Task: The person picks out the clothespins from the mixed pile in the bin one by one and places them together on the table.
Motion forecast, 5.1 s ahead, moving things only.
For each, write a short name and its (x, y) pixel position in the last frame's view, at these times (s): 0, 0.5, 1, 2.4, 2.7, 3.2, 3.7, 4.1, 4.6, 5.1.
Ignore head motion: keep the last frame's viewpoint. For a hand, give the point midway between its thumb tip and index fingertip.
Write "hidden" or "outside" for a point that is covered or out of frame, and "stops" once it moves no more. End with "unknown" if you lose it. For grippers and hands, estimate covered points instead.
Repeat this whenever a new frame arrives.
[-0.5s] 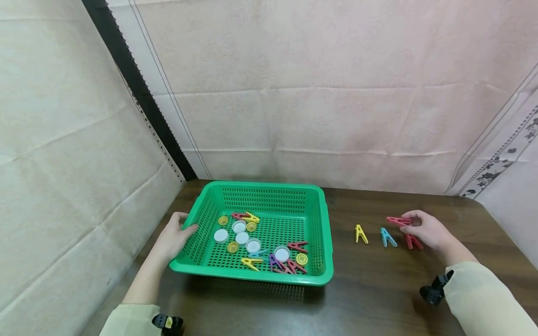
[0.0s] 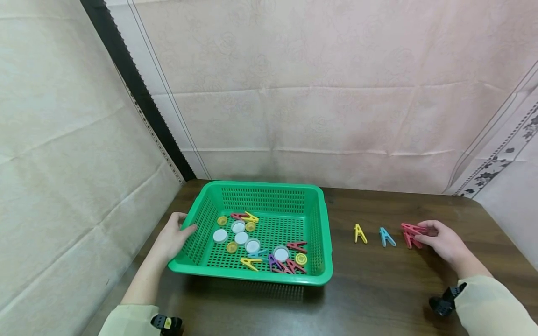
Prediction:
red clothespin: (414, 229) (426, 233) (435, 239) stops
right hand: (414, 231) (426, 236) (433, 242) (432, 242) (435, 239) (429, 222) (406, 207) (393, 200) (365, 192) (346, 192)

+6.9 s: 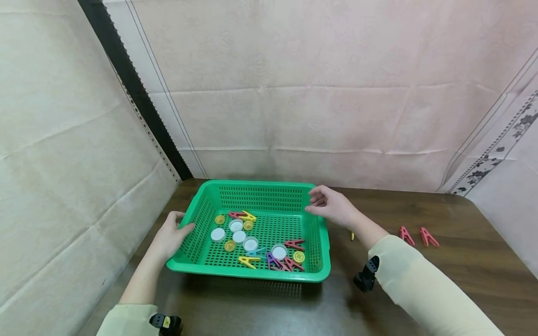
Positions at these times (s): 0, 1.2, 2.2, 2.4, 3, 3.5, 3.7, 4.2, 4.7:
right hand: (306, 202) (284, 219) (277, 233) (277, 235) (276, 246) (279, 251) (280, 251) (281, 250) (275, 246)

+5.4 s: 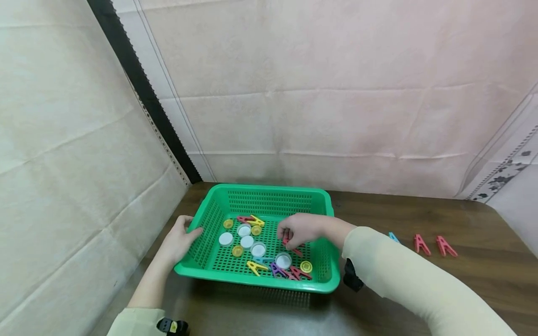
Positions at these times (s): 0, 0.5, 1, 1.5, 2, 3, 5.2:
red clothespin: (291, 245) (299, 237) (324, 235) (342, 235) (378, 229) (440, 230) hidden
right hand: (282, 245) (291, 234) (315, 230) (333, 229) (369, 222) (427, 221) unknown

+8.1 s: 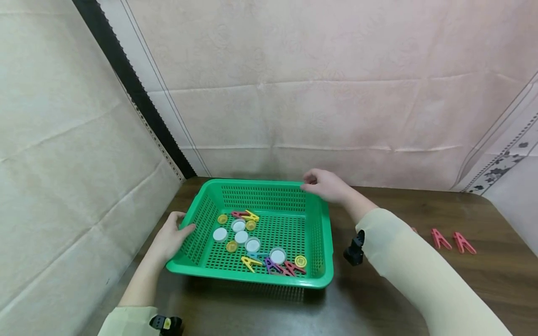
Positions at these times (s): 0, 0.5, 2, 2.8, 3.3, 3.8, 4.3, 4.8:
right hand: (301, 183) (289, 184) (260, 200) (244, 208) (245, 211) (244, 216) (242, 219) (240, 220)

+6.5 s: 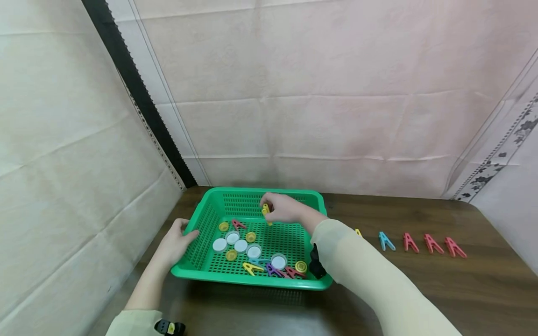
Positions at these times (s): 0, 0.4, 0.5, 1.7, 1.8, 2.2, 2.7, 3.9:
yellow clothespin: (266, 214) (276, 209) (278, 208) (328, 212) (331, 213) (349, 224) (364, 251) (364, 257)
right hand: (260, 211) (272, 207) (273, 207) (324, 212) (326, 214) (344, 226) (359, 249) (359, 260)

